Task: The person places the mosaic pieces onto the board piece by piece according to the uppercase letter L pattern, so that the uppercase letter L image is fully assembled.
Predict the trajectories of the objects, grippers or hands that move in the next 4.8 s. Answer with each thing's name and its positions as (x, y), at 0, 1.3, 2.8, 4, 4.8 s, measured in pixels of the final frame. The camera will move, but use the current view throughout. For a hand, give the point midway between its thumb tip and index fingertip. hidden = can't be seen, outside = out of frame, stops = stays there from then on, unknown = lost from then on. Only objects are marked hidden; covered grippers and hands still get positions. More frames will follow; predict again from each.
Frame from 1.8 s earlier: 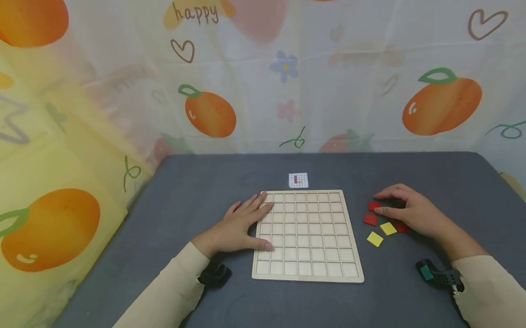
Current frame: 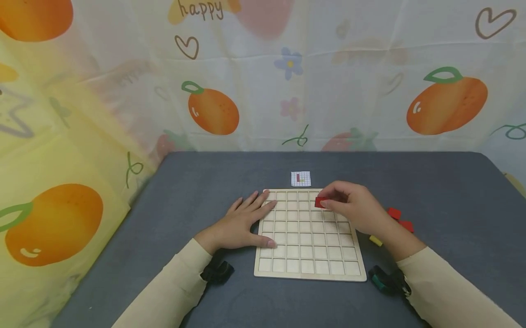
red square mosaic tile: (321, 202) (292, 204) stops
right hand: (315, 202) (289, 201) (321, 179) (394, 188) (385, 212)

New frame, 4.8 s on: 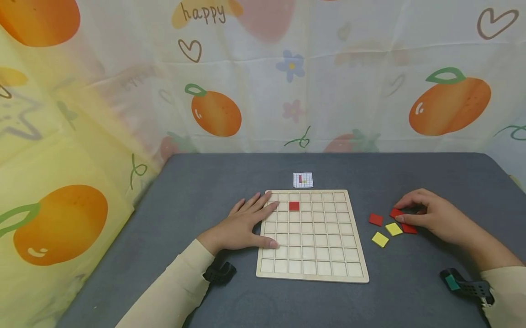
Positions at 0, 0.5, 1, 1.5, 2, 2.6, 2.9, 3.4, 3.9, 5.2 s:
red square mosaic tile: (397, 214) (397, 212) (387, 207) (367, 212) (340, 216) (308, 207) (300, 206) (295, 214) stops
right hand: (388, 213) (387, 211) (379, 207) (358, 211) (333, 214) (303, 207) (296, 204) (292, 212) (291, 213) (301, 198)

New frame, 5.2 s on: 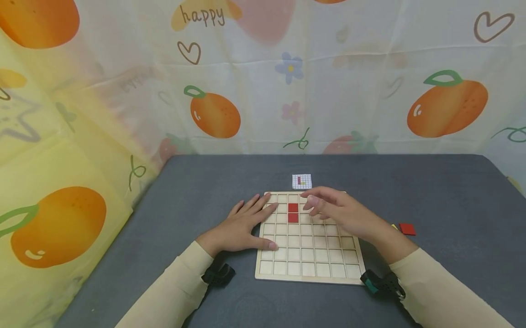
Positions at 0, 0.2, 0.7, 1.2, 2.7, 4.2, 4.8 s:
red square mosaic tile: (374, 222) (374, 222) (374, 222) (374, 222) (374, 211) (307, 226) (293, 229)
right hand: (300, 200) (311, 198) (352, 190) (381, 191) (366, 211) (300, 225) (289, 226)

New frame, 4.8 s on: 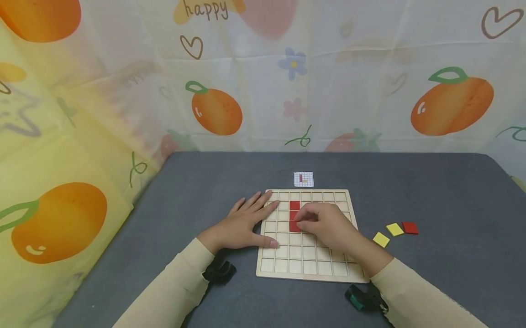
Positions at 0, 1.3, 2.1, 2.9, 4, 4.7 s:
red square mosaic tile: (410, 228) (410, 228) (410, 228) (410, 228) (412, 220) (397, 218)
right hand: (290, 223) (296, 210) (354, 192) (407, 195) (396, 222) (388, 216)

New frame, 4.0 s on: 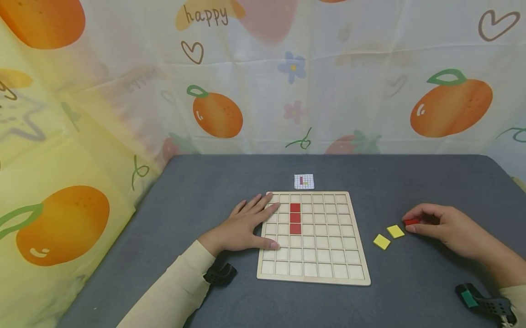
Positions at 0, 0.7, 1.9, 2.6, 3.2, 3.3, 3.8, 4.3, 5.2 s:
red square mosaic tile: (412, 222) (397, 220) (344, 233) (300, 236) (295, 240) stops
right hand: (397, 224) (389, 218) (336, 230) (296, 234) (292, 238) (292, 238) (289, 237) (302, 219) (365, 201)

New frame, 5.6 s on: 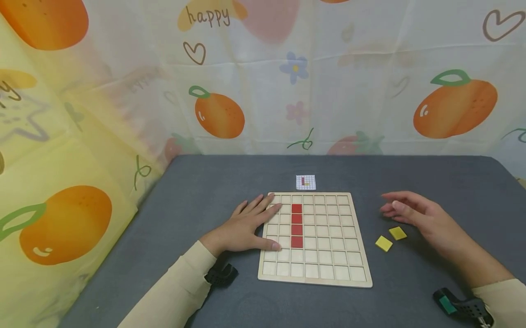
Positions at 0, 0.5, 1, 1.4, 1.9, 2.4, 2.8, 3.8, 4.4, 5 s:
yellow square mosaic tile: (384, 243) (382, 242) (382, 239) (381, 229) (369, 230) (350, 238) (334, 243) (310, 242) stops
right hand: (381, 202) (369, 232) (371, 239) (370, 227) (359, 229) (345, 235) (328, 239) (305, 239) (303, 234) (321, 216)

